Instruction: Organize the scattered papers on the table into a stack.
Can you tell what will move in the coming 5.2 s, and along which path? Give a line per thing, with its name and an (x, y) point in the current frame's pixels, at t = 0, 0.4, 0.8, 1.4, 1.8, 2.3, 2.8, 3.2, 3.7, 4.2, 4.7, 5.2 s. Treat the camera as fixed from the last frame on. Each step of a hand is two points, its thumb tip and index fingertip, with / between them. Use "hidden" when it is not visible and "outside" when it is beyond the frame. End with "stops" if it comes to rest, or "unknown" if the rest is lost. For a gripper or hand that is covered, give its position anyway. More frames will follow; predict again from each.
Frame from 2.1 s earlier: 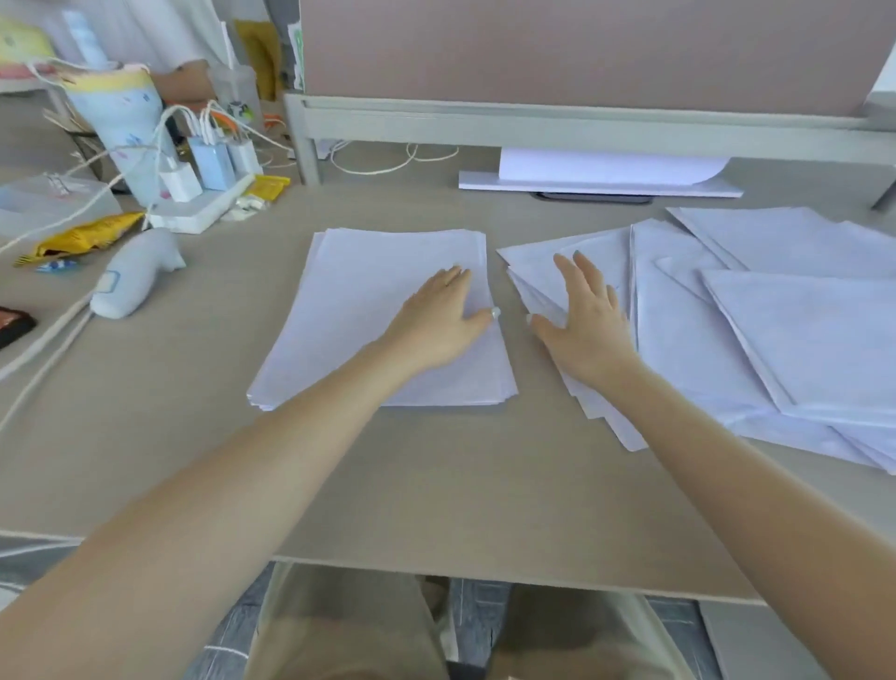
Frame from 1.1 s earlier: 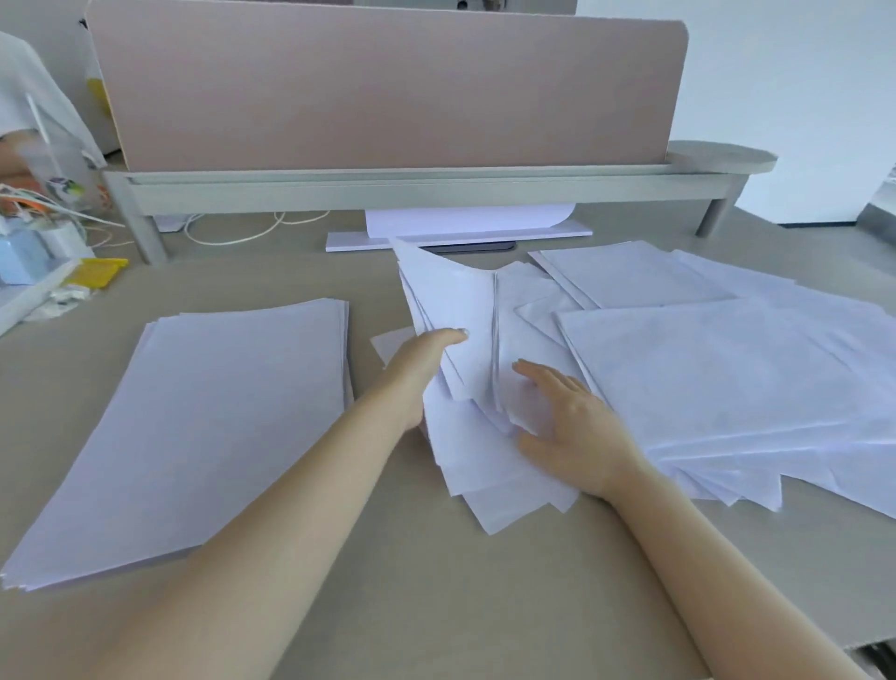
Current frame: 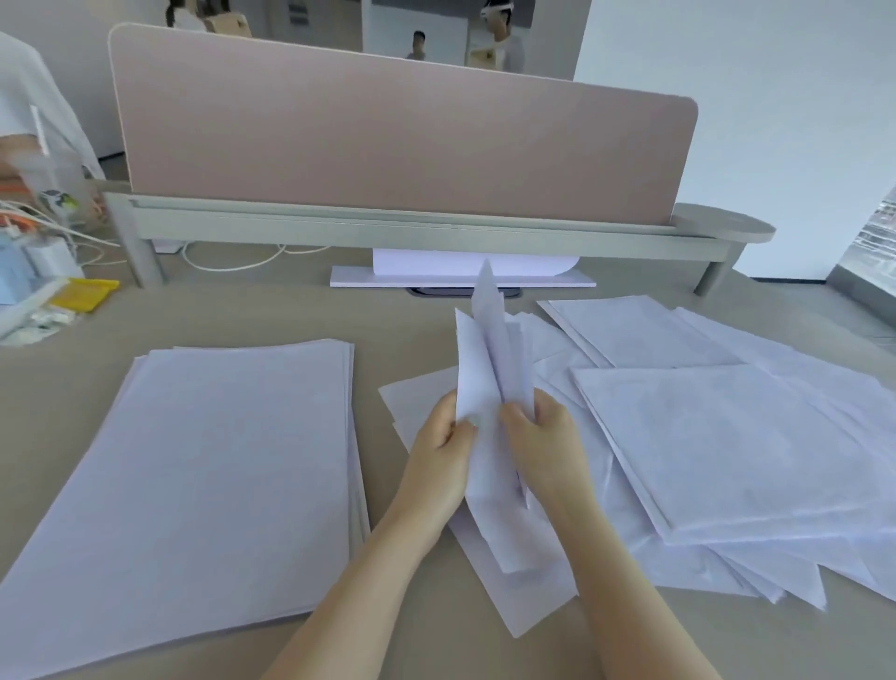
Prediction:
bunch of white paper sheets: (497, 407) (640, 313) (444, 330) (441, 392) (443, 353) (436, 167) (303, 295) (292, 226) (307, 285) (308, 464) (256, 437) (256, 437)
left hand: (472, 421)/(499, 408) (458, 444)/(479, 406) (426, 381)/(445, 357) (391, 436)/(359, 373) (362, 400)/(354, 353) (84, 158)/outside (28, 227)/(15, 188) outside (157, 397)/(163, 383) (242, 400)/(214, 344) (304, 442)/(287, 410) (518, 376)/(515, 348)
right hand: (512, 411)/(519, 429) (634, 272)/(657, 321) (525, 406)/(554, 401) (437, 478)/(406, 449) (540, 382)/(503, 382) (479, 216)/(481, 206) (348, 256)/(333, 253) (352, 175)/(314, 197) (318, 375)/(309, 367) (331, 459)/(320, 418) (324, 466)/(312, 451) (624, 413)/(620, 394)

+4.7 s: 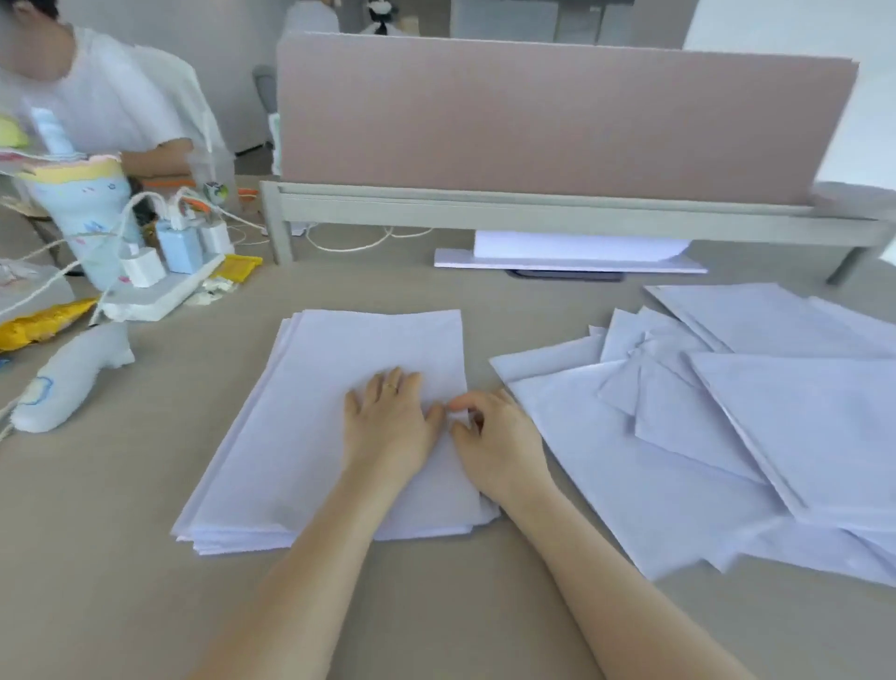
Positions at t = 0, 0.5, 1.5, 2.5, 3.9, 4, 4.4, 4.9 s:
bunch of white paper sheets: (812, 428) (812, 428) outside (833, 319) outside outside outside outside
left hand: (434, 401)/(417, 372) (654, 353)/(648, 327) (719, 371)/(734, 370) (691, 373)/(687, 339) (874, 415)/(854, 395) (885, 424)/(853, 399) (853, 393)/(858, 400) outside
right hand: (455, 422)/(443, 409) (776, 397)/(769, 379) outside (894, 332)/(883, 343) outside outside outside outside

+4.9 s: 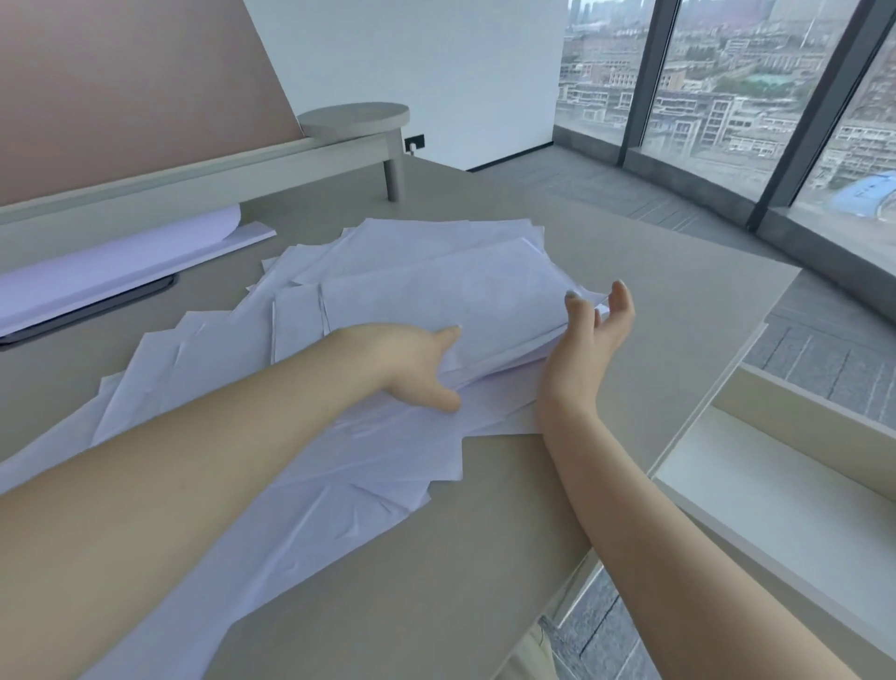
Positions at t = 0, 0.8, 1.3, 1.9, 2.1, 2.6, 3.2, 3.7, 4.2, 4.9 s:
bunch of white paper sheets: (448, 315) outside (100, 347) (33, 335) (42, 340) outside outside outside stops
bunch of white paper sheets: hidden hidden hidden hidden hidden (171, 500) (171, 500) (171, 500) (174, 504) (131, 487)
left hand: (455, 395)/(460, 319) (130, 130)/(137, 107) outside outside outside outside outside (3, 555)/outside (58, 473)/(68, 459) (70, 487)/(107, 408)
right hand: (577, 299)/(617, 281) (414, 109)/(446, 79) (173, 288)/(171, 299) (51, 352)/(114, 323) (106, 331)/(121, 331) outside outside (143, 529)/(170, 442) (255, 454)/(302, 376) (266, 425)/(251, 330)

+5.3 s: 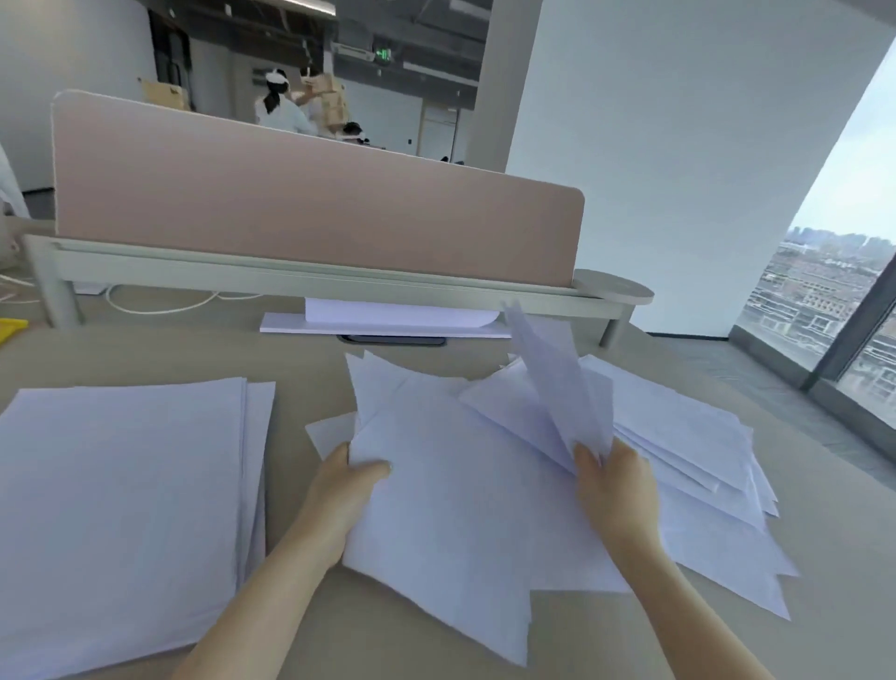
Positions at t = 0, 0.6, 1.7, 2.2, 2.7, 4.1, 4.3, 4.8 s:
bunch of white paper sheets: (462, 484) (433, 494) (439, 442) (440, 487) (442, 511) (461, 306) (454, 337) (453, 342)
left hand: (399, 468)/(402, 456) (361, 402)/(341, 442) (348, 454)/(351, 425) (360, 486)/(361, 478) (324, 436)/(305, 431) (361, 255)/(362, 231) (360, 295)/(367, 283) (345, 342)/(346, 330)
right hand: (587, 448)/(595, 473) (495, 496)/(479, 515) (503, 434)/(484, 438) (508, 466)/(497, 459) (509, 484)/(497, 476) (535, 303)/(520, 307) (531, 323)/(517, 328) (500, 366)/(493, 372)

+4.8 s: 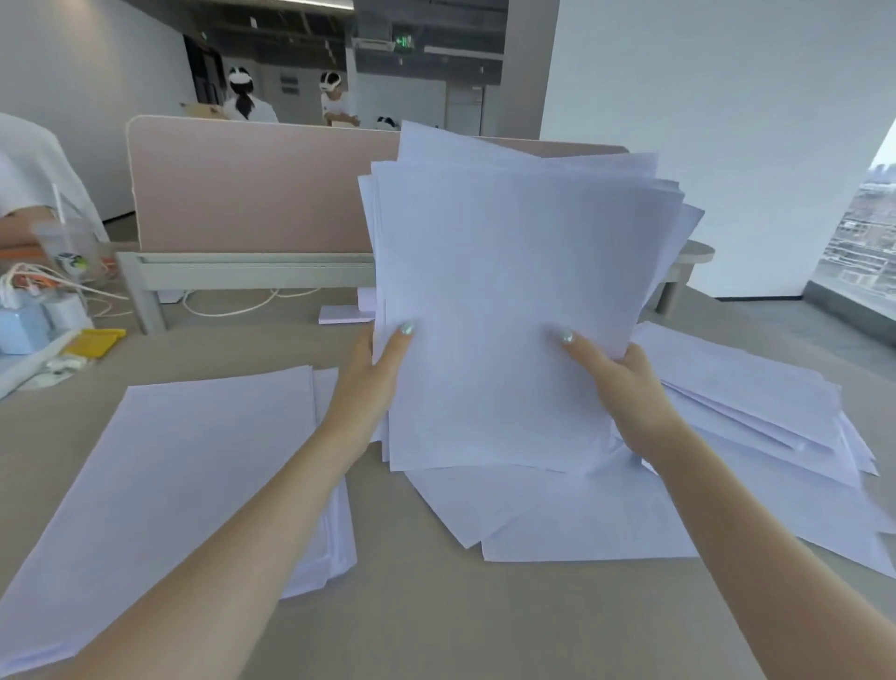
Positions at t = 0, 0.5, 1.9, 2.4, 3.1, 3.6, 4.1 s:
bunch of white paper sheets: (511, 308) (504, 316) (234, 484) (219, 476) stops
left hand: (407, 317)/(405, 307) (383, 285)/(388, 271) (107, 490)/(98, 458) (257, 467)/(238, 437) (258, 467)/(236, 435) (255, 470)/(235, 441) (355, 457)/(366, 401)
right hand: (560, 329)/(553, 336) (579, 302)/(568, 303) (325, 451)/(323, 419) (284, 477)/(275, 453) (317, 476)/(276, 473) (302, 486)/(271, 477) (435, 419)/(420, 401)

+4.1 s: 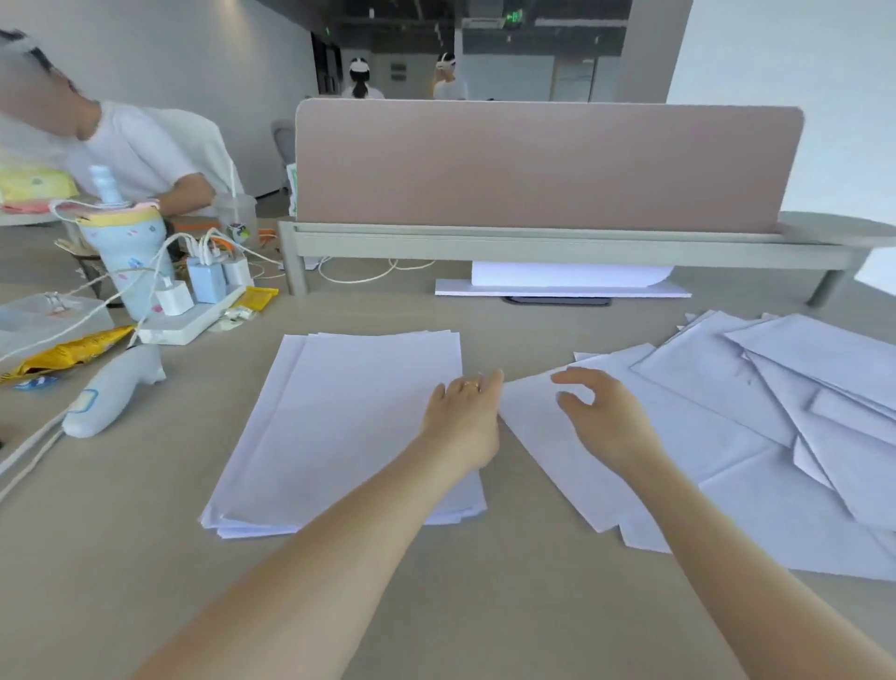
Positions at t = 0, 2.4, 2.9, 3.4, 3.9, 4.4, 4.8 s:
bunch of white paper sheets: (700, 428) hidden (692, 457) (662, 495) (649, 477) (636, 386) (701, 439)
right hand: (566, 387)/(550, 369) outside (856, 451)/(843, 457) (811, 378)/(772, 398) (730, 441)/(731, 440) (729, 358)/(703, 377) (744, 417)/(739, 407)

